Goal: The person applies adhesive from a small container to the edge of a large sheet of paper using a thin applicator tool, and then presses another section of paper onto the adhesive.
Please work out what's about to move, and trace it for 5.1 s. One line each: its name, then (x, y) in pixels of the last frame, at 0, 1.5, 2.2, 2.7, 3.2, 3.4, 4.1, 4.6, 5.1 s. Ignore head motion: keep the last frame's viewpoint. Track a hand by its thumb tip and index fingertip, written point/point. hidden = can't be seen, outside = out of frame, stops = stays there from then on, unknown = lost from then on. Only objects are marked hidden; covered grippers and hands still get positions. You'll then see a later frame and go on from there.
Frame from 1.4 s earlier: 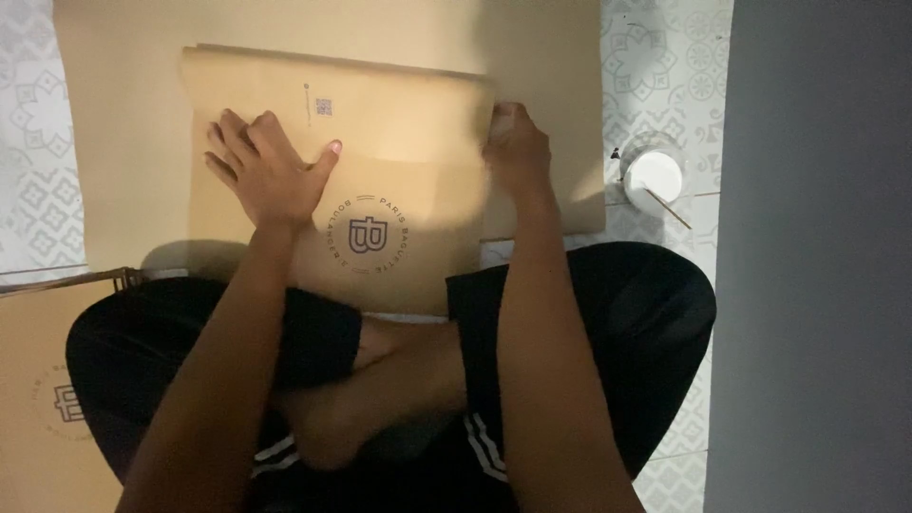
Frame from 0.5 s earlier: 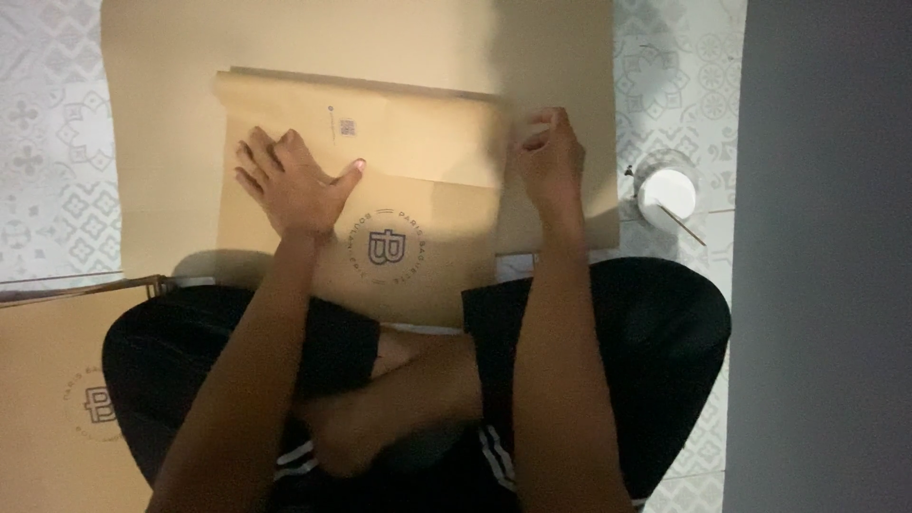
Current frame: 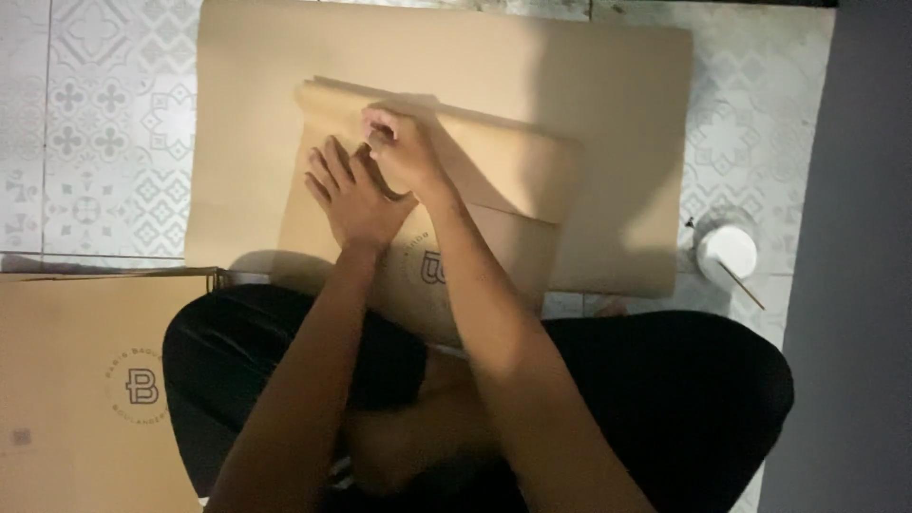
brown paper bag sheet with logo: (425, 221) (424, 221) (419, 226) (429, 229) (433, 225) (429, 223) (435, 229) stops
left hand: (426, 193)/(363, 152) (437, 187)/(365, 151) (432, 192)/(362, 156) (433, 190)/(364, 155) (402, 173)/(361, 135) (437, 175)/(462, 125) (422, 153)/(396, 103) (391, 135)/(329, 86) (400, 147)/(384, 105)
right hand: (364, 131)/(357, 116) (455, 140)/(445, 134) (544, 151)/(537, 136) (592, 169)/(576, 166) (435, 180)/(431, 162) stops

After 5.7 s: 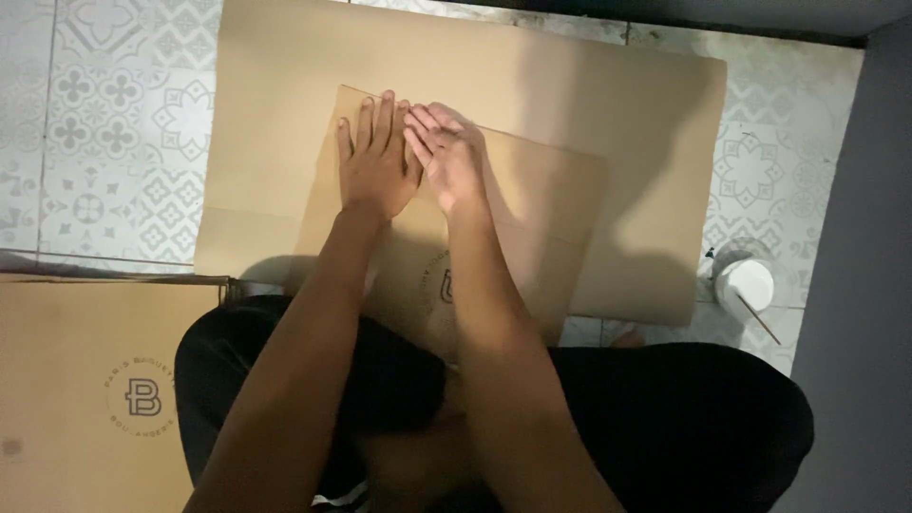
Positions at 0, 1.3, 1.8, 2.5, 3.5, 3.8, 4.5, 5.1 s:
left hand: (414, 145)/(402, 101) (453, 166)/(467, 127) (479, 171)/(440, 101) (401, 131)/(363, 88) (405, 134)/(366, 88) (406, 136)/(367, 93) (492, 173)/(497, 130) (428, 124)/(411, 81)
right hand: (428, 134)/(425, 109) (588, 185)/(594, 164) (612, 183)/(605, 167) (597, 180)/(588, 162) (497, 158)/(509, 132) (581, 183)/(589, 159) (612, 183)/(609, 167) (554, 156)/(552, 143)

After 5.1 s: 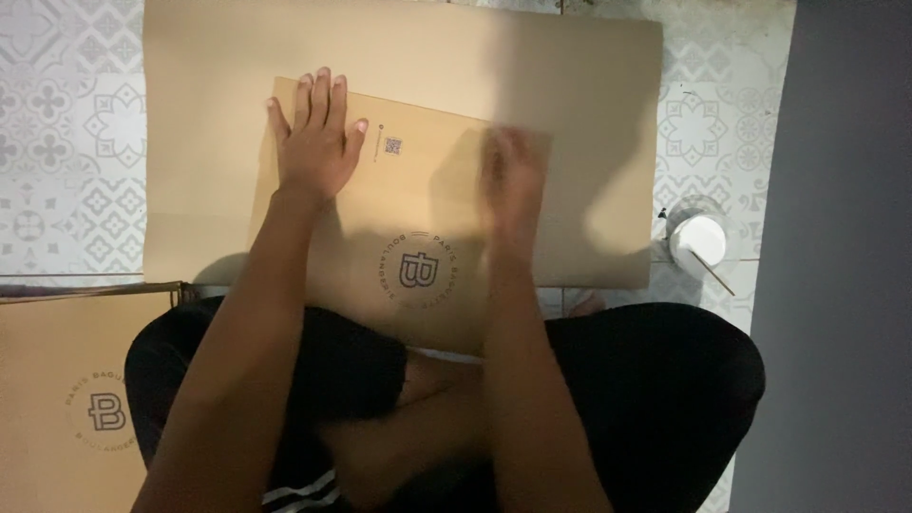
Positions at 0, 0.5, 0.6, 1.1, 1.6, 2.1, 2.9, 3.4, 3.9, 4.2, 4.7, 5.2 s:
brown paper bag sheet with logo: (399, 218) (404, 205) (404, 203) (396, 199) (405, 211) (397, 198) (391, 197) (395, 205) (409, 207) (411, 204) (414, 213) (417, 217)
left hand: (359, 120)/(339, 77) (387, 182)/(370, 116) (380, 179)/(371, 120) (372, 154)/(350, 125) (365, 114)/(340, 110) (373, 146)/(355, 143) (360, 169)/(351, 156) (434, 217)/(419, 161) (381, 192)/(329, 144) (385, 193)/(333, 146) (391, 203)/(335, 156) (394, 207)/(339, 163)
right hand: (491, 143)/(489, 129) (469, 149)/(466, 127) (505, 136)/(507, 130) (550, 179)/(554, 154) (609, 119)/(554, 124) (541, 158)/(548, 141) (562, 151)/(559, 143) (488, 148)/(473, 139) (507, 147)/(517, 138) (407, 210)/(419, 161) (449, 109)/(425, 105) (551, 95)/(536, 90)

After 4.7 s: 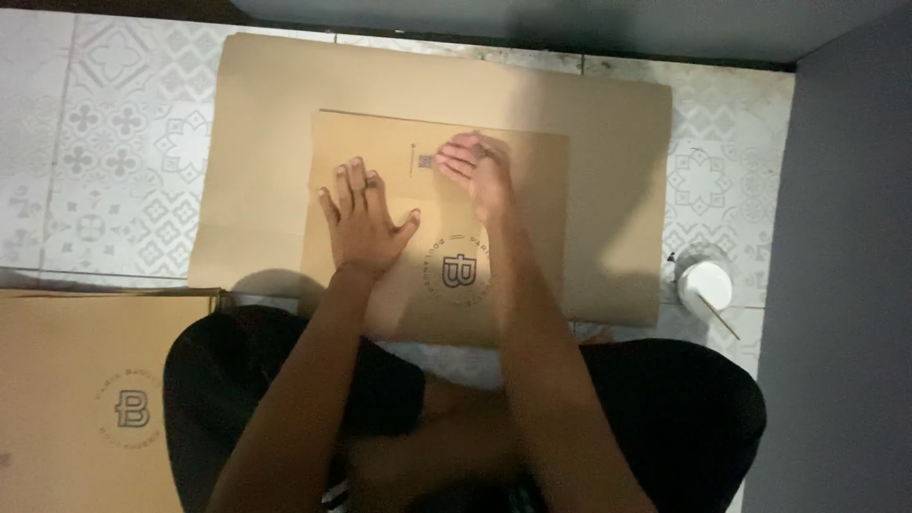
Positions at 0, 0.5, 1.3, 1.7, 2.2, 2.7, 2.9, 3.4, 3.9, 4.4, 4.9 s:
brown paper bag sheet with logo: (437, 231) (439, 235) (443, 237) (441, 237) (440, 236) (440, 244) stops
left hand: (418, 219)/(372, 175) (420, 223)/(374, 181) (442, 175)/(429, 135) (376, 153)/(337, 114) (375, 152)/(336, 103) (399, 171)/(389, 132) (399, 170)/(389, 131) (399, 173)/(387, 135) (483, 195)/(475, 149) (377, 164)/(349, 124) (388, 158)/(392, 114)
right hand: (476, 141)/(455, 136) (568, 134)/(554, 129) (487, 160)/(470, 171) (489, 155)/(468, 174) (486, 158)/(467, 167) (444, 145)/(424, 135) (476, 147)/(454, 137) (556, 155)/(541, 148) (587, 162)/(570, 154) (591, 165)/(572, 158) (420, 166)/(406, 158)

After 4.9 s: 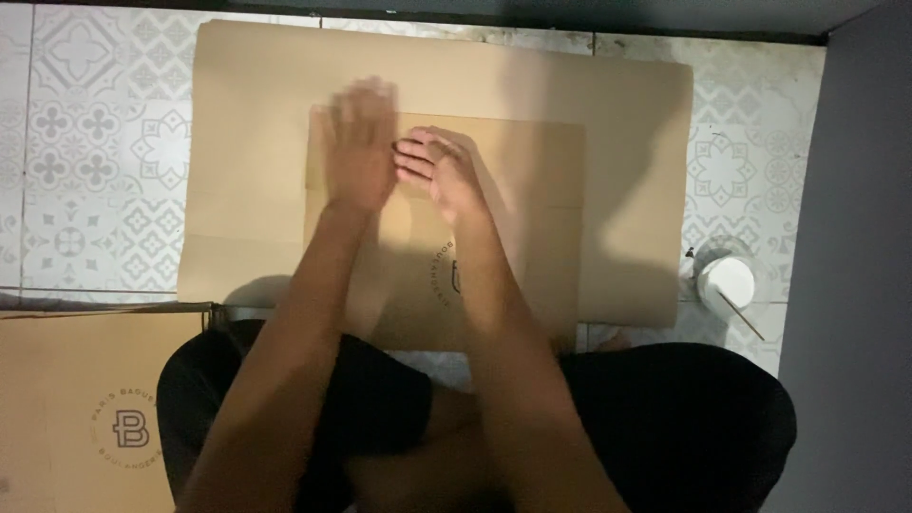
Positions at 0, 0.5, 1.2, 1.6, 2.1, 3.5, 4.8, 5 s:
left hand: (388, 135)/(390, 87) (415, 152)/(393, 100) (413, 149)/(392, 97) (403, 132)/(389, 102) (398, 114)/(390, 118) (320, 118)/(324, 127) (317, 116)/(325, 126) (313, 112)/(326, 107)
right hand: (422, 142)/(406, 135) (490, 122)/(509, 131) (567, 121)/(555, 118) (626, 123)/(609, 125) (416, 109)/(410, 120) (391, 118)/(402, 126) (592, 127)/(589, 137) (587, 133)/(591, 152)

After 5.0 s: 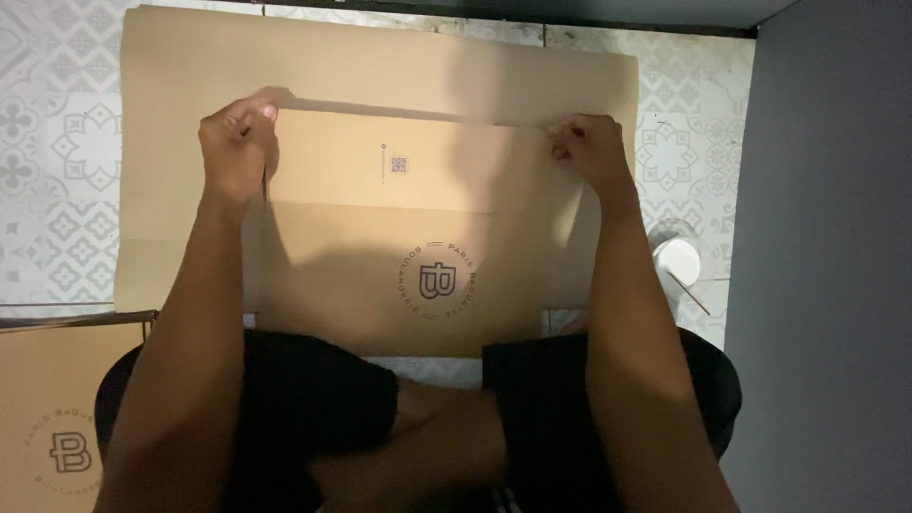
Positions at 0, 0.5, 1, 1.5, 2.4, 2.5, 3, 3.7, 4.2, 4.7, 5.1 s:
brown paper bag sheet with logo: (405, 232) (402, 215) (412, 170) (426, 166) (428, 144) (428, 145) (429, 147) (414, 133) (414, 131) (376, 120) (359, 127)
left hand: (267, 112)/(281, 107) (335, 173)/(329, 115) (320, 184)/(295, 148) (356, 237)/(318, 198) (327, 217)/(317, 229) (302, 216)/(300, 229) (325, 223)/(318, 216) (364, 224)/(347, 166) (374, 240)/(362, 173) (183, 211)/(154, 184) (193, 199)/(147, 152)
right hand: (550, 129)/(555, 148) (568, 141)/(571, 157) (435, 228)/(462, 174) (475, 191)/(484, 148) (461, 200)/(473, 137) (462, 200)/(472, 138) (463, 201)/(472, 141) (440, 180)/(460, 136) (430, 210)/(442, 155) (430, 210)/(443, 157) (543, 182)/(560, 142)

